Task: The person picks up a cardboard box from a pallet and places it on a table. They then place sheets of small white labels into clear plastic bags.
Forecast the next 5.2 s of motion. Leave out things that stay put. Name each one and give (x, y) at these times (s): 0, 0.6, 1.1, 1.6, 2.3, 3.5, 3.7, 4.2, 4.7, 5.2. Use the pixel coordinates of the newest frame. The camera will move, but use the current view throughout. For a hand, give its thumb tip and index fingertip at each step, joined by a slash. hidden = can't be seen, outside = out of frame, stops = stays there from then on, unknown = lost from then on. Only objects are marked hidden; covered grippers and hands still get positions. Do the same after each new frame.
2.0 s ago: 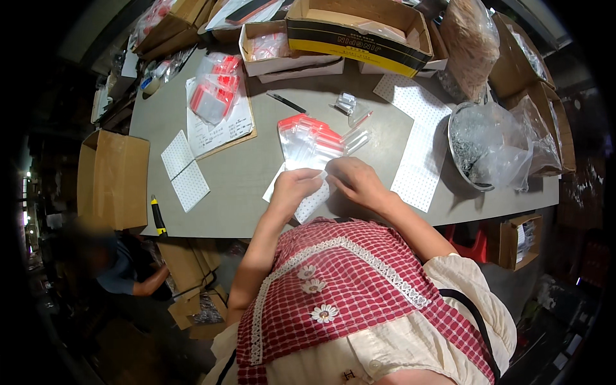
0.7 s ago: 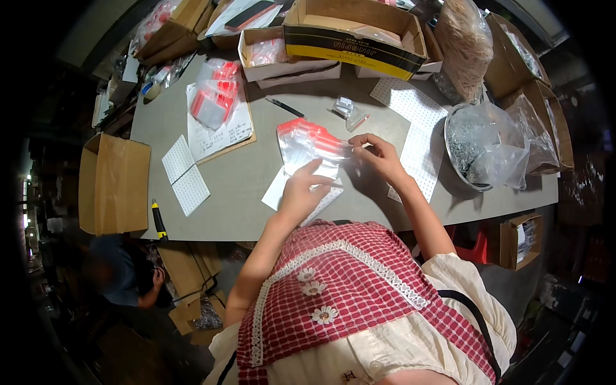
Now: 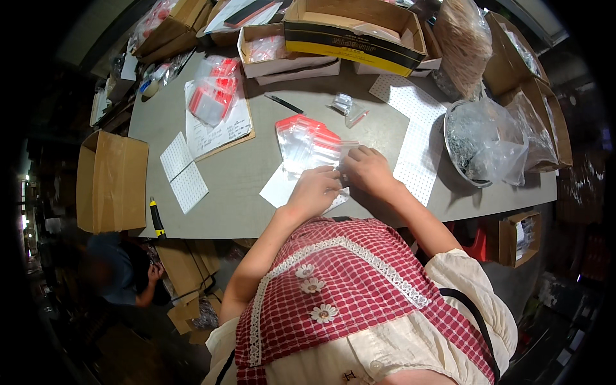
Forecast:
white label sheet, nearly full: (295, 192) (296, 190) (302, 196) (258, 189) (245, 164) (263, 184) (264, 183) (261, 184) stops
white label sheet, half used: (420, 161) (420, 161) (420, 161) (420, 161) (420, 161) (369, 152) stops
clear plastic zip bag: (345, 159) (352, 128) (381, 31) hidden hidden hidden hidden hidden hidden hidden
left hand: (337, 194)/(338, 190) (330, 193)/(333, 187) (299, 186)/(302, 176) (240, 174)/(245, 165) (198, 172)/(209, 162) (246, 183)/(249, 172) (249, 181)/(252, 170) (246, 182)/(248, 171) (243, 183)/(244, 171) (242, 185)/(243, 172)
right hand: (348, 173)/(346, 164) (358, 129)/(360, 127) (407, 41)/(407, 33) (298, 183)/(290, 172) (272, 168)/(267, 163) (365, 199)/(362, 189) (385, 199)/(381, 189) (397, 211)/(393, 197) (396, 206)/(391, 192) (397, 194)/(393, 179)

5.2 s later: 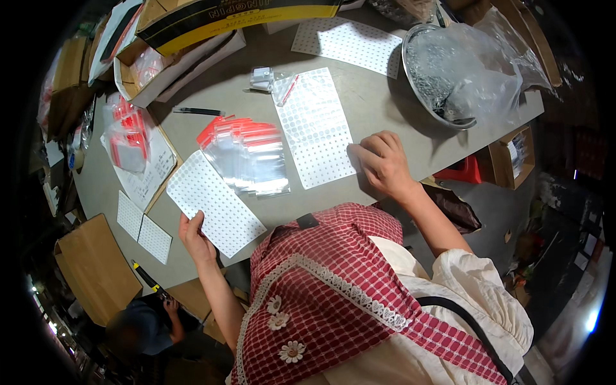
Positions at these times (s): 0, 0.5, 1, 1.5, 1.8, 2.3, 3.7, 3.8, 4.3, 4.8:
left hand: (199, 214)/(194, 198) (198, 213)/(194, 198) (188, 204)/(190, 194) (177, 185)/(182, 186) (172, 183)/(177, 183) (167, 186)/(172, 187) (170, 186)/(176, 184) (170, 185)/(176, 184) (170, 185)/(177, 186) (169, 192)/(175, 194)
right hand: (366, 162)/(356, 148) (360, 150)/(351, 137) (362, 145)/(352, 132) (359, 144)/(350, 133) (356, 144)/(350, 136) (352, 149)/(345, 139) (329, 154)/(316, 145) (327, 155)/(313, 145) (317, 161)/(299, 149) (311, 192)/(304, 187)

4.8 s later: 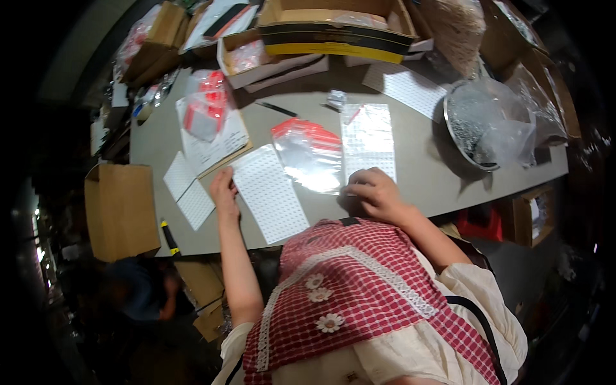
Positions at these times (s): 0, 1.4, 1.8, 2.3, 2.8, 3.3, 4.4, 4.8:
white label sheet, nearly full: (269, 193) (278, 210) (277, 206) (275, 202) (274, 204) (282, 210) stops
left hand: (228, 167)/(233, 171) (271, 208)/(277, 189) (272, 193)/(280, 180) (259, 191)/(267, 177) (262, 192)/(271, 178) (279, 199)/(284, 185) (269, 191)/(283, 184) (267, 188)/(282, 181)
right hand: (355, 198)/(351, 192) (294, 180)/(289, 174) (297, 183)/(287, 175) (314, 176)/(298, 171) (309, 184)/(286, 180) (292, 190)/(283, 182) (296, 192)/(288, 186) (298, 192)/(287, 188)

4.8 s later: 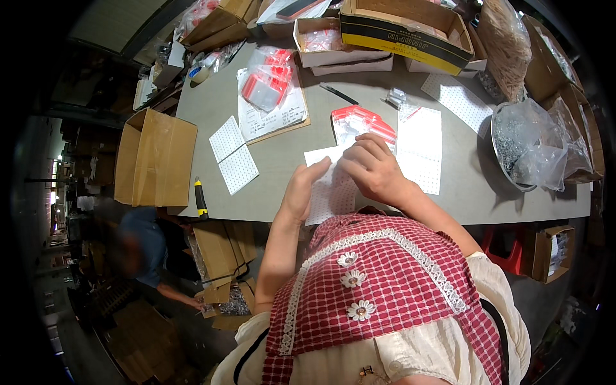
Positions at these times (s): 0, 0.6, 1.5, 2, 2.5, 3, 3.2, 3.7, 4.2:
white label sheet, nearly full: (330, 184) (312, 181) (322, 178) (331, 178) (331, 179) (331, 179) (330, 179) (337, 180) (339, 185)
white label sheet, half used: (420, 149) (432, 146) (462, 142) stops
clear plastic zip bag: hidden hidden (409, 156) (388, 159) (390, 159) (389, 155) (388, 155) (383, 149) (363, 160)
left hand: (323, 160)/(337, 158) (282, 158)/(295, 154) (301, 154)/(312, 154) (314, 152)/(324, 151) (314, 155)/(327, 157) (314, 154)/(326, 155) (314, 154)/(325, 155) (329, 153)/(336, 155) (326, 157)/(333, 158)
right hand: (352, 170)/(344, 162) (421, 159)/(422, 158) (427, 163)/(443, 157) (402, 156)/(402, 150) (410, 154)/(406, 149) (410, 148)/(408, 143) (411, 156)/(407, 147) (401, 149)/(401, 139) (358, 168)/(357, 155)

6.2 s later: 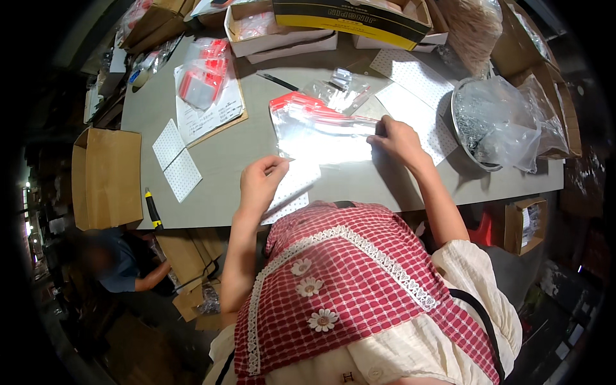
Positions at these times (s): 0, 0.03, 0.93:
white label sheet, nearly full: (292, 185) (292, 185) (307, 179)
clear plastic zip bag: (350, 139) (354, 138) (329, 143)
left hand: (286, 164)/(286, 164) (286, 164)/(286, 165) (313, 161)/(309, 157)
right hand: (371, 139)/(383, 131) (376, 140)/(388, 131) (342, 153)/(339, 144)

